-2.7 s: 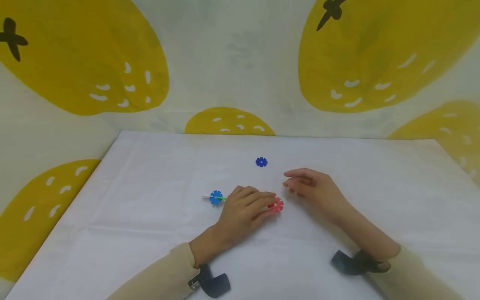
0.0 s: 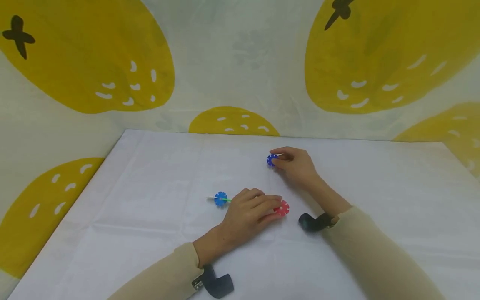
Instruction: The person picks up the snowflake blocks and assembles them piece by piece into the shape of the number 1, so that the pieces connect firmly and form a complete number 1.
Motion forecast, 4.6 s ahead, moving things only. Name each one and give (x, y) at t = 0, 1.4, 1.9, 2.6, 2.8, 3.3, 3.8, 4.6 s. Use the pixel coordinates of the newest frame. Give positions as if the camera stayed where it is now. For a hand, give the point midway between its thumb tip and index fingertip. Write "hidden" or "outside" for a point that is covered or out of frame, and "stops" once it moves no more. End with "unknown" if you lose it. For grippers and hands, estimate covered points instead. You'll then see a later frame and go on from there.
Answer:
dark blue snowflake block: (272, 160) (292, 194) (294, 199) (293, 202) (292, 203) (288, 205) (288, 208) (294, 200)
right hand: (277, 158) (297, 191) (298, 196) (299, 202) (298, 206) (296, 210) (295, 214) (299, 205)

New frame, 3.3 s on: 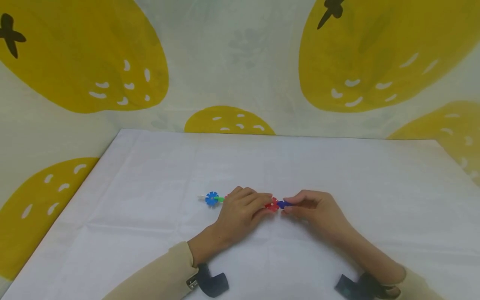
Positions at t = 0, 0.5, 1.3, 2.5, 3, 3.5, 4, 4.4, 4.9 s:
dark blue snowflake block: (283, 204) (283, 207) (288, 198) (298, 179) (297, 168) (290, 159) (282, 145) (272, 144) (265, 148)
multicolored snowflake block chain: (239, 202) (241, 202) (244, 198) (254, 190) (256, 183) (254, 179) (256, 174) (257, 179) (260, 183)
left hand: (278, 207) (277, 212) (281, 202) (232, 187) (236, 192) (237, 192) (249, 193) (256, 198) (264, 203)
right hand: (291, 209) (289, 213) (293, 203) (303, 180) (302, 166) (296, 156) (290, 142) (280, 139) (274, 145)

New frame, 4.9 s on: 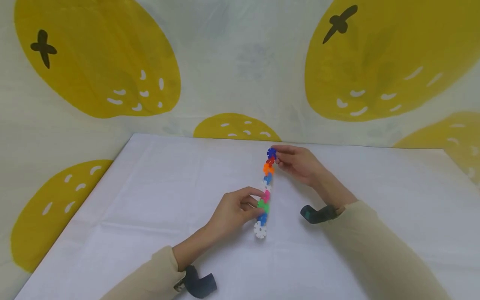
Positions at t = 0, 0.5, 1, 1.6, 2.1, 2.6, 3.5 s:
dark blue snowflake block: (271, 153) (267, 157) (268, 159) stops
right hand: (279, 151) (274, 154) (273, 159) stops

